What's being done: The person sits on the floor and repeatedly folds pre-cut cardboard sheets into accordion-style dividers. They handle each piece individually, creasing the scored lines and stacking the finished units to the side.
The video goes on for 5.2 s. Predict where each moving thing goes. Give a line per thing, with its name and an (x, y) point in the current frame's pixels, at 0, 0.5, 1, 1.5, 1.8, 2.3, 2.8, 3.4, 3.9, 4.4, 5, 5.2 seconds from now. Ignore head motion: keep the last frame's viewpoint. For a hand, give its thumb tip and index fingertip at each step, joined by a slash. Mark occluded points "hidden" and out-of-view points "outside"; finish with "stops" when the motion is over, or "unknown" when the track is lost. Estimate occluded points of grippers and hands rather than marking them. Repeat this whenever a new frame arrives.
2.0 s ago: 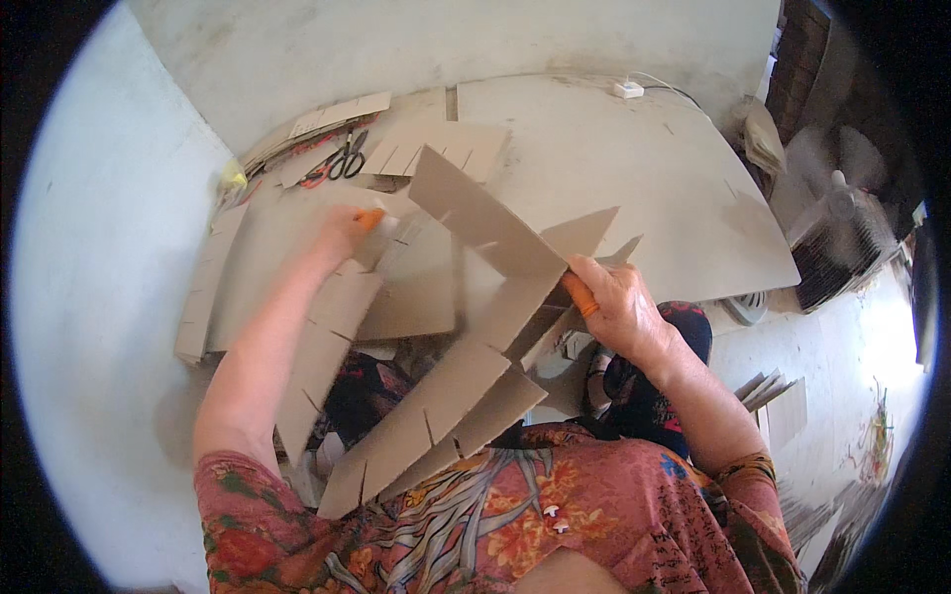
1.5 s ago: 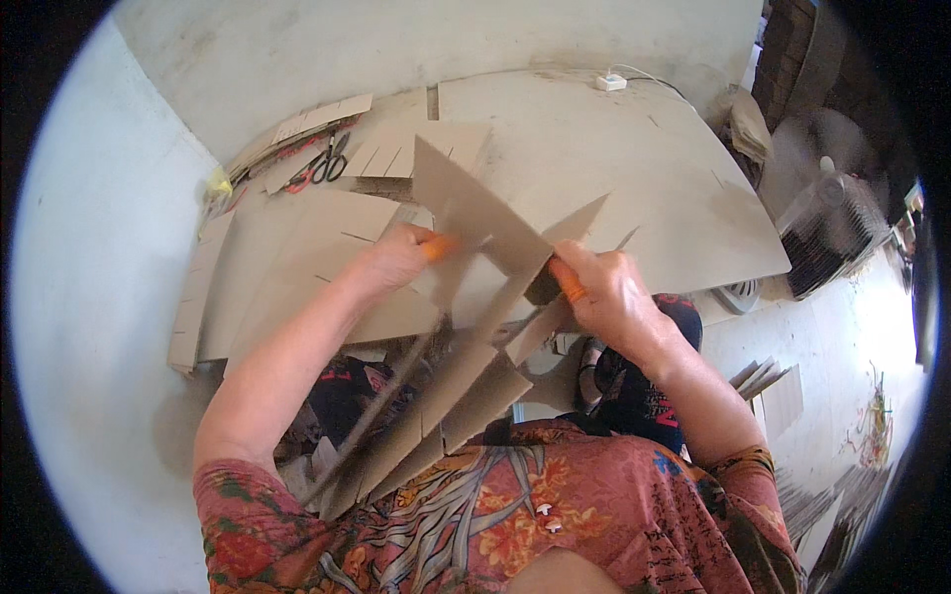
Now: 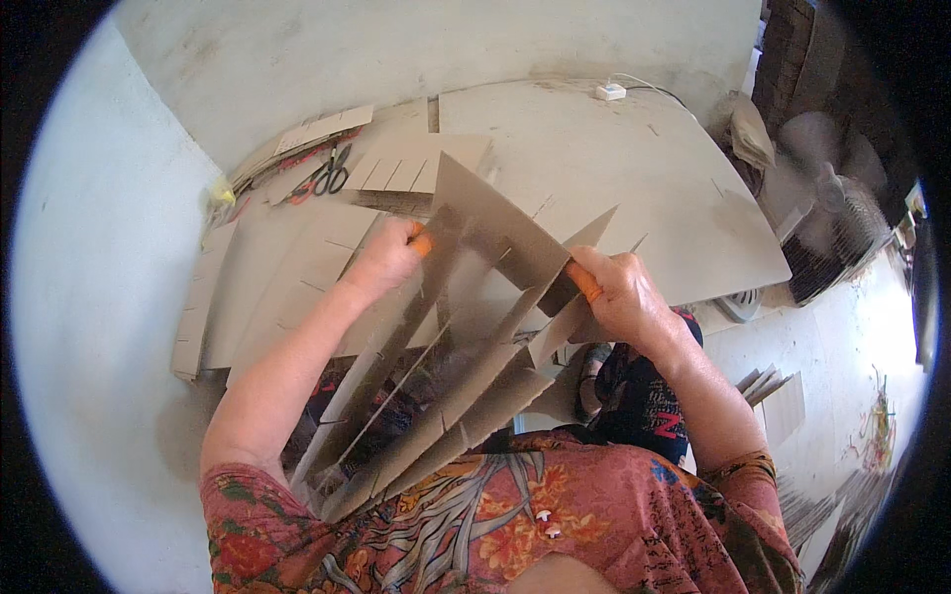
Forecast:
cardboard grid divider: (475, 356) (529, 277) (573, 234) (594, 248) (594, 248) (579, 240) (557, 251) (593, 225) (583, 230) (606, 232) (571, 242) (565, 232)
long slotted cardboard strip: (379, 356) (480, 274) (530, 229) hidden hidden hidden hidden hidden hidden hidden hidden hidden
short slotted cardboard sheet: (409, 163) (409, 163) (429, 151) (614, 128) (666, 96) (664, 142) (655, 177) (648, 181) (648, 187) (671, 190) (619, 195) (616, 193)
left hand: (439, 240)/(430, 253) (425, 218)/(416, 213) (462, 193)/(458, 180) (556, 238)/(574, 204) (498, 242)/(493, 222) (454, 266)/(453, 258) (414, 252)/(413, 246) (602, 280)/(603, 245) (613, 291)/(616, 262) (582, 263)/(575, 251) (419, 195)/(409, 183) (423, 216)/(413, 186)
right hand: (575, 273)/(578, 270) (620, 202)/(618, 205) (647, 169)/(651, 164) (647, 149)/(627, 151) (742, 165)/(741, 149) (708, 195)/(705, 185) (694, 217)/(691, 210) (674, 224)/(672, 218) (670, 253)/(670, 241) (692, 255)/(680, 198) (673, 243)/(661, 207) (680, 225)/(711, 194)

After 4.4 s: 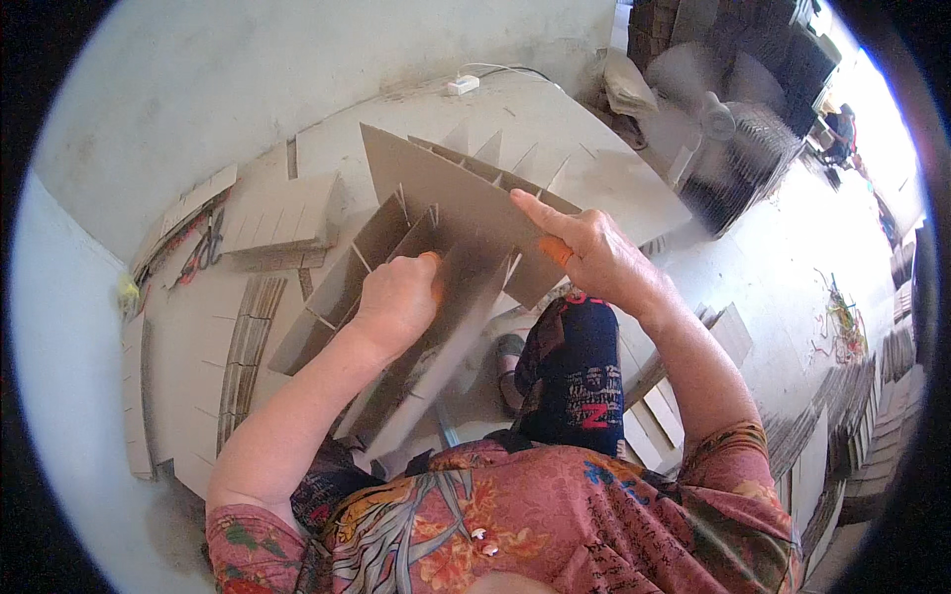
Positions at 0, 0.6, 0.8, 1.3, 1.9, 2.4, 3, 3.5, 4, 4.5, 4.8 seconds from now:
cardboard grid divider: (438, 252) (417, 267) (413, 257) (412, 249) (356, 294) (356, 294) (356, 294) (356, 294) (397, 264) (405, 258) (411, 259)
short slotted cardboard sheet: (279, 214) (279, 214) (279, 214) (268, 223) (410, 162) (426, 152) (419, 181) (411, 218) (414, 229) (417, 218) (417, 221)
left hand: (435, 285)/(427, 274) (275, 256)/(266, 246) (292, 272)/(277, 244) (290, 234)/(290, 228) (362, 352)/(351, 307) (290, 363)/(295, 353) (301, 364)/(308, 359) (303, 363)/(309, 356) (302, 366)/(307, 357) (301, 367)/(310, 363) (402, 404)/(392, 394)
right hand: (548, 244)/(518, 189) (535, 231)/(511, 200) (540, 211)/(568, 167) (530, 242)/(560, 205) (532, 208)/(531, 188) (535, 217)/(538, 200) (508, 233)/(510, 214) (490, 255)/(491, 249) (488, 263)/(491, 254) (484, 245)/(487, 240) (485, 258)/(483, 252)

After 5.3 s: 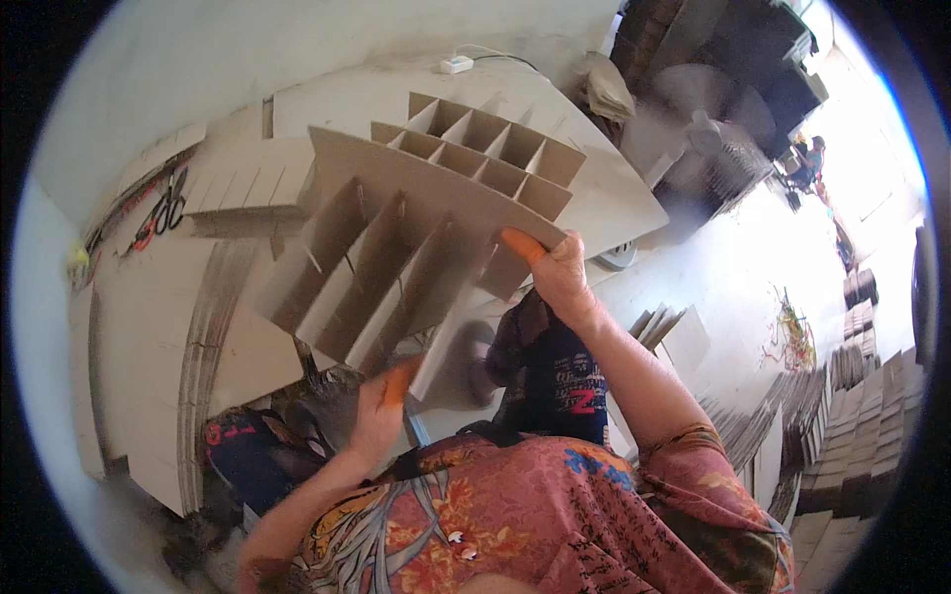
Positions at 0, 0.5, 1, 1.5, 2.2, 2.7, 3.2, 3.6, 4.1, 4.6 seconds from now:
cardboard grid divider: (423, 238) (436, 239) (423, 254) (425, 242) (424, 202) (418, 196) (418, 196) (418, 196) (418, 196) (434, 208)
short slotted cardboard sheet: (473, 163) (479, 168) (480, 181) (477, 180) (480, 144) (476, 140) (476, 140) (476, 140) (476, 140) (487, 147)
short slotted cardboard sheet: (434, 196) (447, 204) (440, 222) (427, 231) (434, 184) (420, 177) hidden hidden hidden (449, 186)
short slotted cardboard sheet: (250, 175) (250, 175) (250, 175) (250, 175) (249, 176) (247, 141) (418, 115) (392, 171) (398, 205) (395, 236)
left hand: (413, 376)/(424, 361) (473, 275)/(482, 274) (412, 383)/(420, 385) (274, 343)/(283, 340) (285, 205)/(280, 197) (248, 199)/(249, 165) (276, 183)/(258, 146) (265, 189)/(259, 172) (268, 218)/(261, 200) (321, 289)/(285, 250)
right hand: (507, 238)/(503, 229) (508, 254)/(507, 241) (521, 259)/(523, 229) (521, 280)/(492, 243) (522, 220)/(510, 188) (504, 187)/(518, 142) (567, 177)/(561, 159) (511, 238)/(509, 226) (500, 249)/(499, 242) (492, 287)/(494, 286)

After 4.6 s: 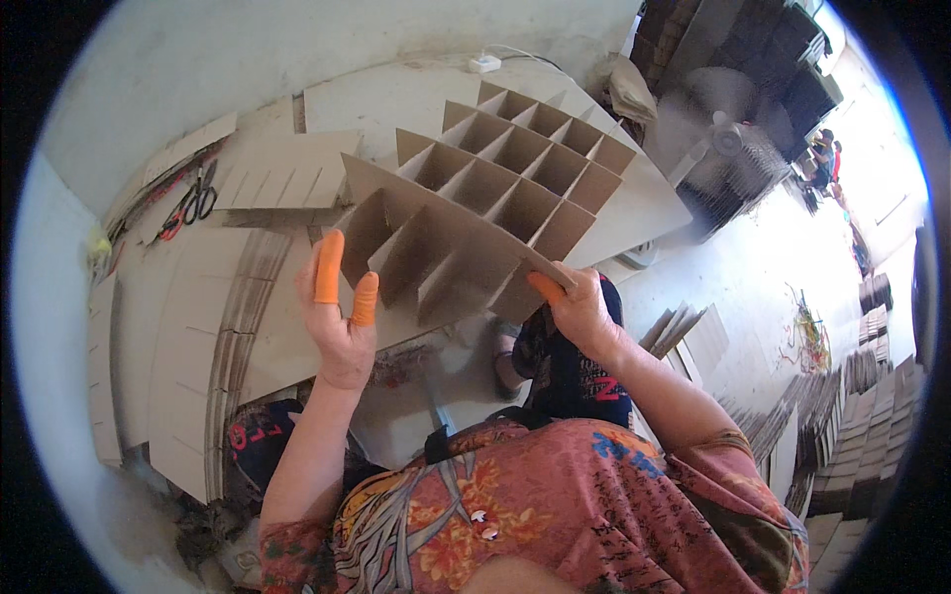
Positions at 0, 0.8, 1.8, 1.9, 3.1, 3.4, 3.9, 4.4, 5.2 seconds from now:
cardboard grid divider: (483, 200) (508, 204) (789, 296) (774, 310) (670, 368) (660, 370) (660, 369) (657, 374) (648, 373)
short slotted cardboard sheet: (446, 226) (480, 237) hidden hidden hidden hidden hidden hidden hidden
left hand: (372, 275)/(337, 237) (382, 263)/(366, 234) (403, 313)/(396, 285) (403, 313)/(396, 285) (396, 312)/(390, 286) (387, 324)/(384, 296) (395, 325)/(395, 296) (387, 314)/(382, 288) (388, 320)/(387, 294)
right hand: (532, 278)/(534, 277) (622, 208)/(633, 197) (735, 353)/(761, 332) (720, 363)/(745, 343) (612, 397)/(610, 375) (601, 398)/(602, 391) (632, 393)/(654, 380) (647, 408)/(657, 423) (645, 418)/(653, 411)

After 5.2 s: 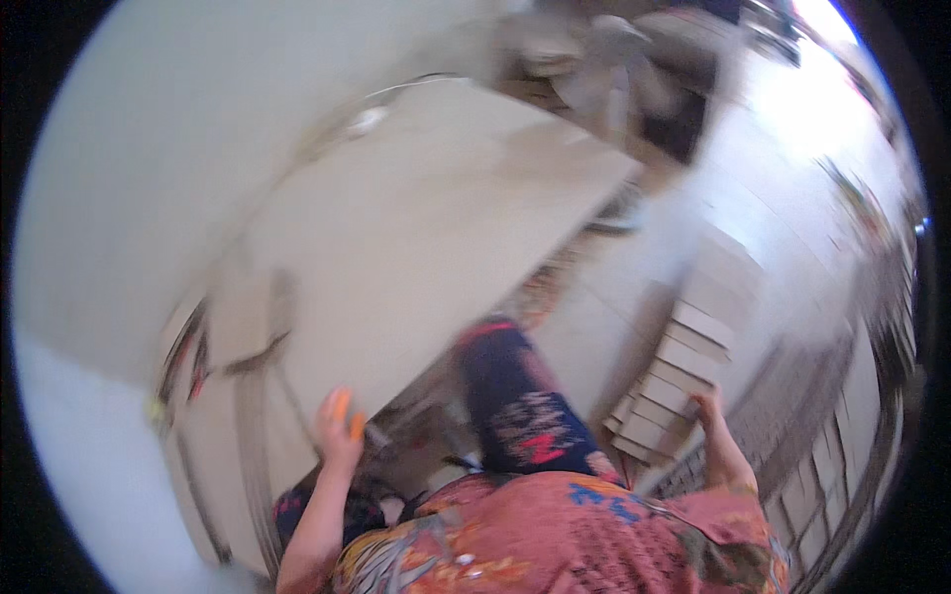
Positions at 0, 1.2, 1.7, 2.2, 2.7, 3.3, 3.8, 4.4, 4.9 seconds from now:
cardboard grid divider: (687, 342) (650, 376) stops
short slotted cardboard sheet: (241, 315) (229, 321) (298, 379) (314, 380) (321, 378) (223, 396) (239, 397) (283, 405) (251, 426)
long slotted cardboard strip: hidden (234, 463) (234, 463) (233, 471) (230, 471) (303, 540) (317, 529) (324, 505) (313, 527)
long slotted cardboard strip: hidden hidden hidden hidden hidden (201, 487) (201, 487) (201, 487) (225, 474)
left hand: (358, 410)/(349, 390) (262, 314)/(261, 308) (366, 424)/(360, 404) (259, 443)/(240, 443) (254, 441)/(246, 444) (296, 448)/(303, 416) (305, 434)/(315, 406) (295, 434)/(311, 416) (261, 444)/(234, 440)
right hand: (695, 395)/(705, 381) (427, 391)/(424, 383) (415, 362)/(403, 363) (409, 393)/(406, 384) (410, 387)/(418, 384) (335, 395)/(339, 391) (339, 386)/(343, 381) (365, 399)/(375, 389) (313, 398)/(313, 374)

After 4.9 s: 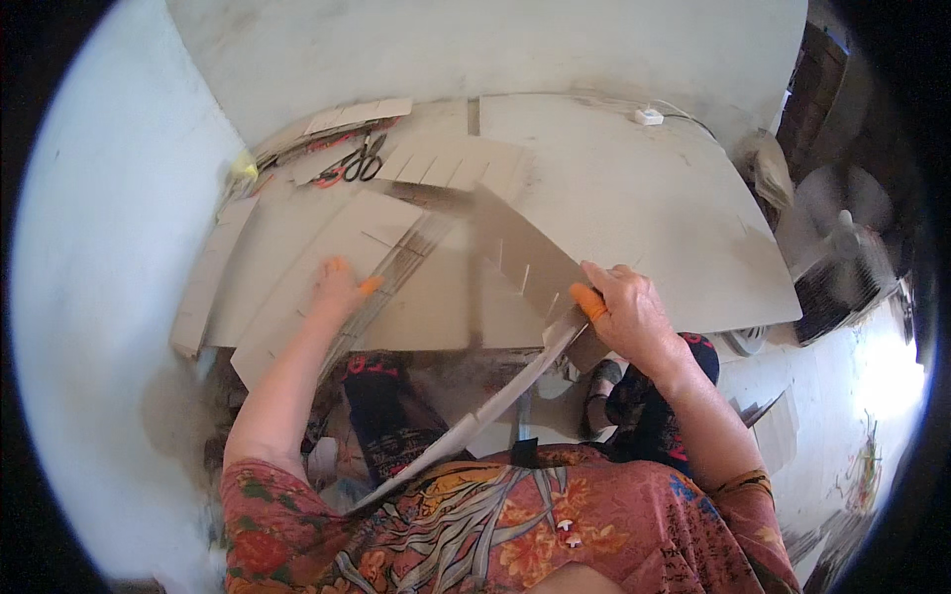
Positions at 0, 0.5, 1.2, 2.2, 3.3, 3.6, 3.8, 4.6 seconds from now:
short slotted cardboard sheet: (535, 267) (551, 272) (570, 230) (565, 262) (563, 218) (574, 245) (560, 251) (614, 269)
long slotted cardboard strip: (483, 413) (513, 421) (526, 428) (510, 429) (553, 444) (545, 420) (541, 419) (553, 388)
long slotted cardboard strip: (319, 282) (325, 279) (398, 357) (544, 393) (573, 437) (578, 403) (569, 401) (530, 366)
long slotted cardboard strip: hidden hidden hidden (335, 286) (427, 381) (472, 394) (463, 388) (516, 345)
left hand: (374, 282)/(341, 258) (381, 285)/(366, 269) (452, 236)/(444, 246) (488, 277)/(474, 258) (497, 258)/(491, 271) (528, 270)/(521, 282) (522, 268)/(511, 280) (356, 296)/(339, 277)
right hand: (584, 291)/(591, 271) (614, 314)/(606, 293) (651, 325)/(648, 279) (626, 306)/(613, 267) (641, 314)/(641, 289) (634, 306)/(630, 287) (629, 303)/(622, 289) (642, 230)/(646, 199)

